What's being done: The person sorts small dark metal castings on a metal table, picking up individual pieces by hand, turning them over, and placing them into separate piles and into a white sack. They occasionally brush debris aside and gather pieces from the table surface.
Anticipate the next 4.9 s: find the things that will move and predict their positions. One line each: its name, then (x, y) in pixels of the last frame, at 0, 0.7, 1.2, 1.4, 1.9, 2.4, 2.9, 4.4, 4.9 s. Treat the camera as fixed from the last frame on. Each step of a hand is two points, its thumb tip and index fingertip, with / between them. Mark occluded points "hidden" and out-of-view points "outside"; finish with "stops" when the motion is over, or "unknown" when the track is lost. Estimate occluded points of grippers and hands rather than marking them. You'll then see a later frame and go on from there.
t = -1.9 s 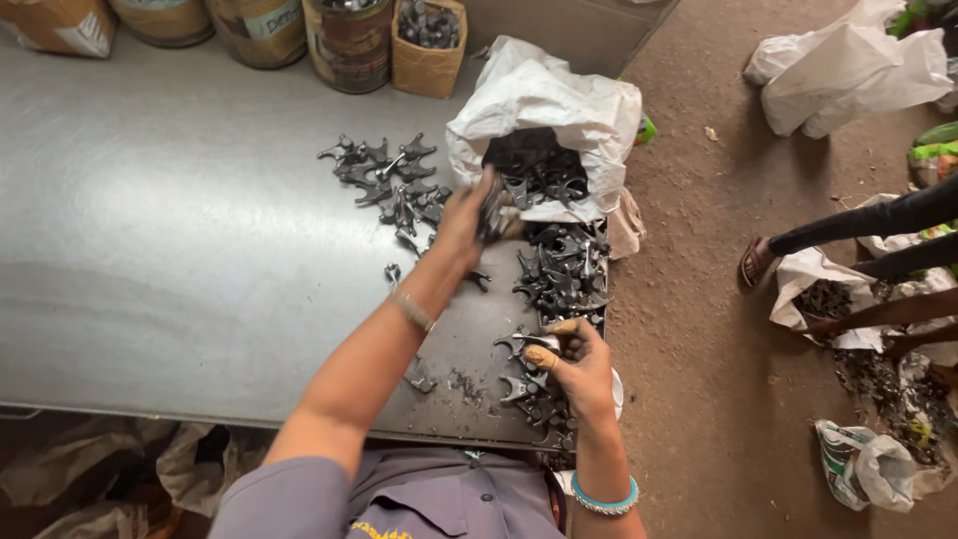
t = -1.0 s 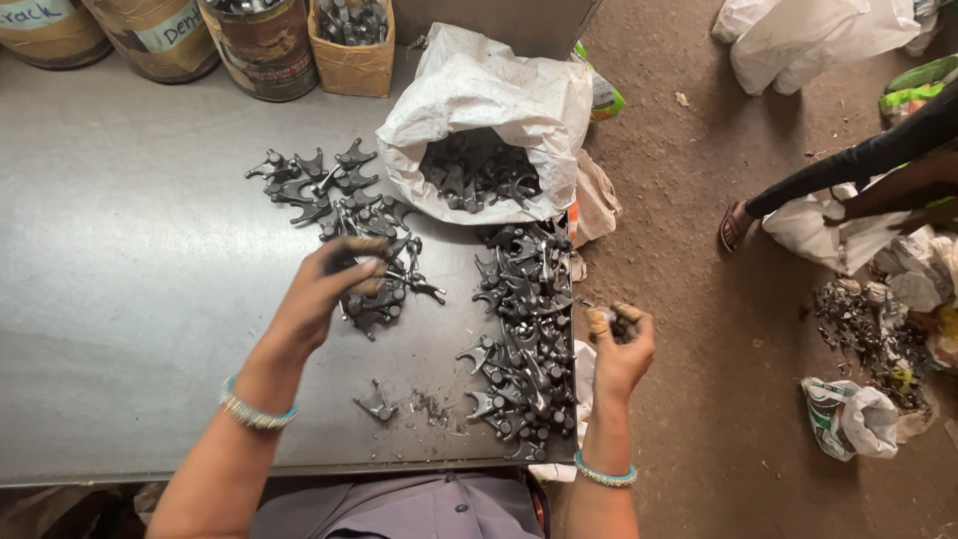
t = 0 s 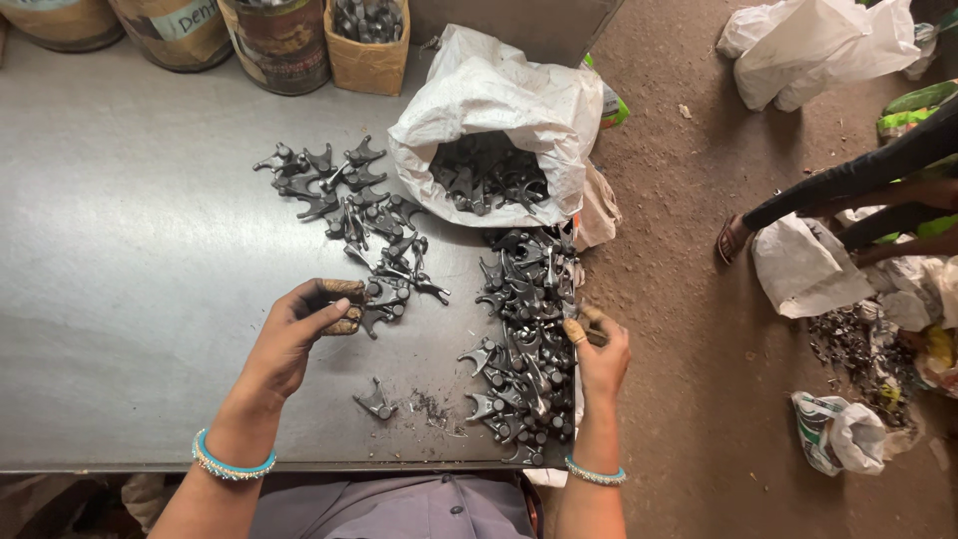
white woven sack of castings: (497, 135) (497, 135) (500, 128) (494, 125) (505, 99) (518, 83) (505, 100) stops
loose pile of dark castings: (356, 222) (356, 222) (356, 222) (356, 222) (356, 222) (356, 222) (357, 229) (353, 293) (353, 293)
left hand: (345, 305)/(354, 291) (385, 277)/(374, 250) (446, 152)/(408, 169) (424, 156)/(406, 169) (465, 56)/(439, 87) (435, 83)/(418, 96) (342, 185)/(309, 112) (290, 412)/(272, 335) (290, 412)/(270, 323)
right hand: (565, 322)/(584, 307) (588, 283)/(610, 272) (530, 186)/(560, 182) (531, 181)/(556, 178) (560, 107)/(559, 111) (585, 124)/(581, 129) (543, 213)/(567, 201) (397, 426)/(409, 391) (396, 420)/(401, 395)

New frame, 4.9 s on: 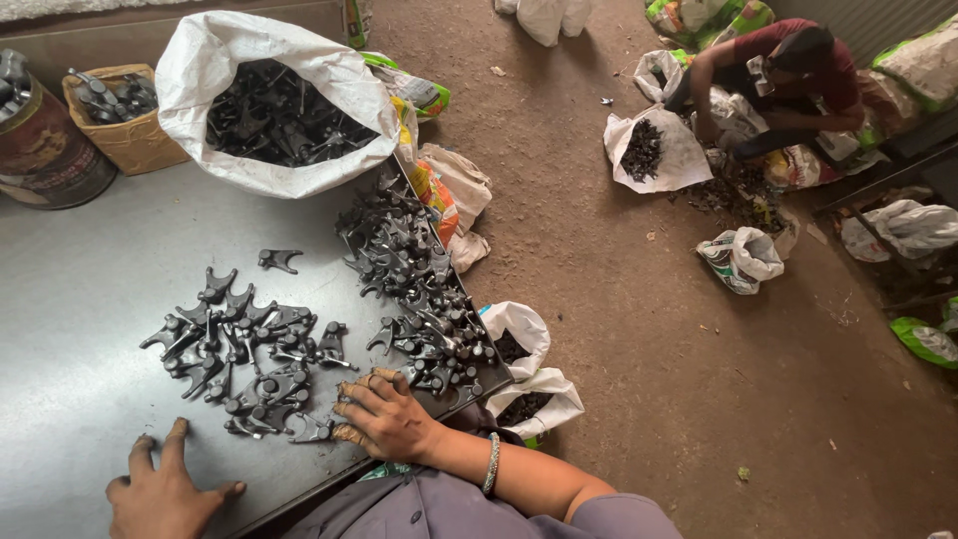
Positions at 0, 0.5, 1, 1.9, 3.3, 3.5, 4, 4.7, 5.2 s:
dark forked metal casting: (311, 428) (311, 428) (311, 428) (311, 428) hidden hidden (298, 389) (333, 401) hidden
dark forked metal casting: hidden hidden hidden (344, 344) (338, 354) (306, 366) (249, 398) hidden hidden
dark forked metal casting: hidden hidden hidden hidden hidden hidden (336, 359) (326, 370) (275, 389)
handful of dark castings: hidden hidden hidden hidden hidden hidden hidden (324, 400) (275, 398)
left hand: (246, 489)/(180, 420) (243, 484)/(176, 413) (259, 483)/(172, 407) (292, 393)/(214, 337) (311, 349)/(311, 342) (281, 349)/(285, 348) (232, 373)/(242, 366) (290, 360)/(319, 361) (241, 374)/(271, 367)
right hand: (347, 432)/(338, 407) (343, 431)/(339, 407) (346, 450)/(329, 415) (345, 355)/(330, 336) (361, 338)/(352, 341) (351, 346)/(353, 341) (347, 365)/(343, 332) (346, 355)/(338, 339) (319, 340)/(310, 322)

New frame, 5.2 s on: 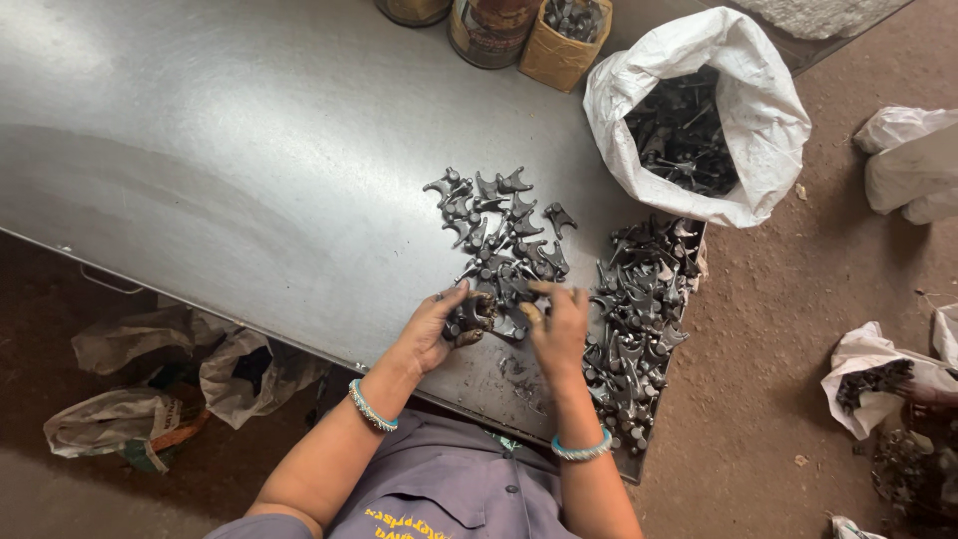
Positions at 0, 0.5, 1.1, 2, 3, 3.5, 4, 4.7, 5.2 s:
dark forked metal casting: (527, 304) (521, 324) (457, 310) hidden hidden hidden hidden hidden hidden
handful of dark castings: (467, 317) (486, 337) (452, 313) (490, 342) (564, 268) (716, 87) hidden hidden hidden
dark forked metal casting: hidden hidden (505, 296) (513, 323) (562, 340) (533, 348) (591, 335) (669, 265) hidden
left hand: (466, 281)/(482, 294) (489, 298)/(508, 311) (453, 279)/(463, 284) (495, 310)/(506, 316) (586, 253)/(588, 240) (774, 91)/(767, 73) (605, 320)/(609, 308) (447, 346)/(453, 285) (481, 336)/(478, 301)
right hand: (526, 306)/(534, 289) (547, 330)/(542, 314) (495, 308)/(517, 286) (529, 325)/(521, 314) (548, 335)/(553, 324) (513, 342)/(526, 329) (568, 341)/(604, 318) (636, 268)/(663, 256) (529, 347)/(538, 337)

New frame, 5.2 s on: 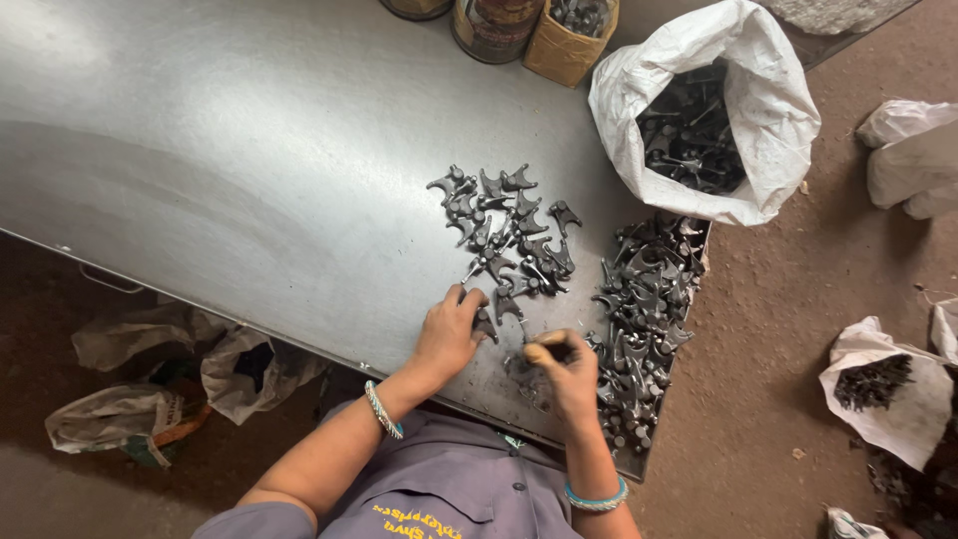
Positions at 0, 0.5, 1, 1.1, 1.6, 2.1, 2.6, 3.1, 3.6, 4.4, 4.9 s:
dark forked metal casting: (484, 322) (500, 335) (454, 306) (457, 310) (477, 342) (469, 355) (428, 307) (429, 297) (453, 316) (422, 261) (426, 267)
dark forked metal casting: (507, 304) (507, 304) (513, 301) (528, 303) (510, 339) (494, 333) hidden hidden hidden hidden hidden
left hand: (486, 336)/(483, 301) (500, 312)/(506, 317) (464, 284)/(464, 289) (468, 288)/(467, 293) (494, 329)/(494, 328) (479, 311)/(492, 328) (444, 288)/(448, 274) (451, 294)/(454, 261) (474, 318)/(480, 295) (458, 254)/(441, 183) (454, 263)/(447, 205)
right hand: (535, 347)/(543, 337) (552, 343)/(551, 338) (496, 309)/(510, 285) (507, 316)/(524, 292) (525, 346)/(526, 314) (502, 337)/(514, 332) (477, 337)/(505, 313) (480, 351)/(493, 323) (479, 358)/(500, 324) (478, 353)/(486, 325) (491, 348)/(498, 322)

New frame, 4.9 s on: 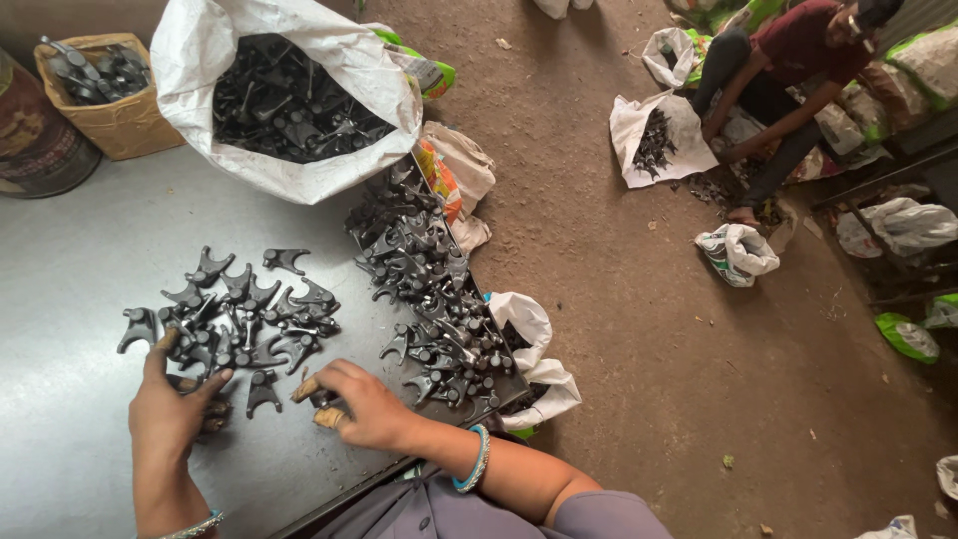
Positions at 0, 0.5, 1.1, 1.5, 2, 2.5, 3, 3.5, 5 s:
dark forked metal casting: (205, 407) (222, 419) hidden hidden hidden hidden hidden hidden hidden
dark forked metal casting: (322, 395) (330, 401) (331, 406) (327, 382) (344, 371) (379, 364) (353, 349) (324, 402) hidden
left hand: (229, 377)/(171, 336) (249, 391)/(196, 359) (282, 380)/(232, 358) (269, 374)/(224, 348) (278, 362)/(229, 342) (298, 358)/(253, 331) (327, 351)/(323, 358) (296, 387)/(316, 380) (223, 326)/(165, 292)
right hand: (323, 417)/(308, 391) (328, 424)/(313, 406) (340, 421)/(319, 392) (307, 403)/(283, 382) (320, 386)/(308, 358) (360, 385)/(358, 359) (380, 332)/(369, 327) (329, 380)/(329, 367) (348, 386)/(352, 365)

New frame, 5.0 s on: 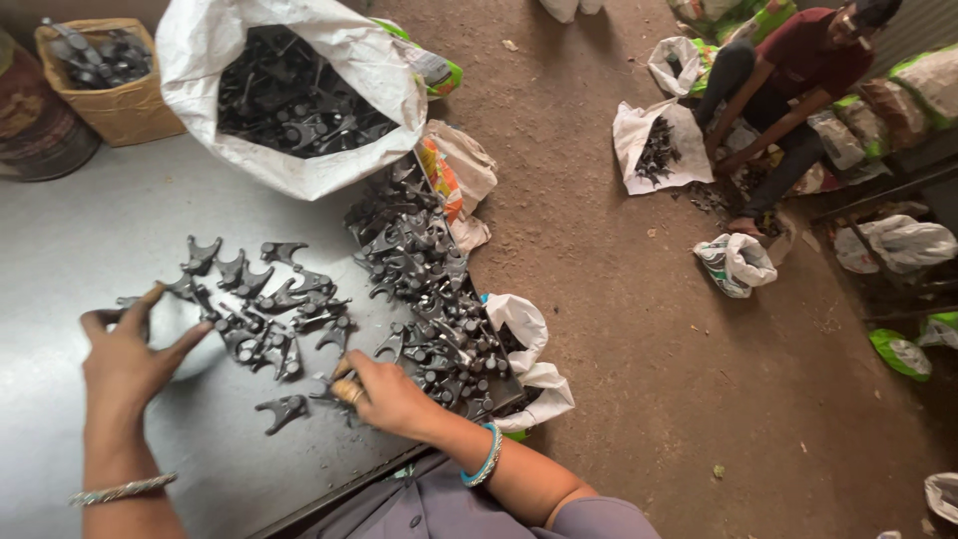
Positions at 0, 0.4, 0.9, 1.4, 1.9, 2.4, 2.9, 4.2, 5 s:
dark forked metal casting: (335, 395) (331, 398) (337, 397) (314, 380) (317, 341) (321, 353) (312, 373) (454, 281) hidden
left hand: (214, 324)/(155, 287) (243, 340)/(196, 318) (255, 379)/(230, 356) (293, 376)/(285, 366) (291, 340)/(282, 331) (283, 341)/(291, 326) (284, 363)/(302, 348) (287, 422)/(269, 401) (300, 400)/(269, 381)
right hand: (340, 390)/(344, 368) (333, 429)/(332, 386) (335, 426)/(344, 381) (338, 365)/(331, 353) (354, 330)/(342, 324) (342, 371)/(348, 334) (337, 372)/(337, 343) (445, 292)/(445, 271) (327, 334)/(309, 319)

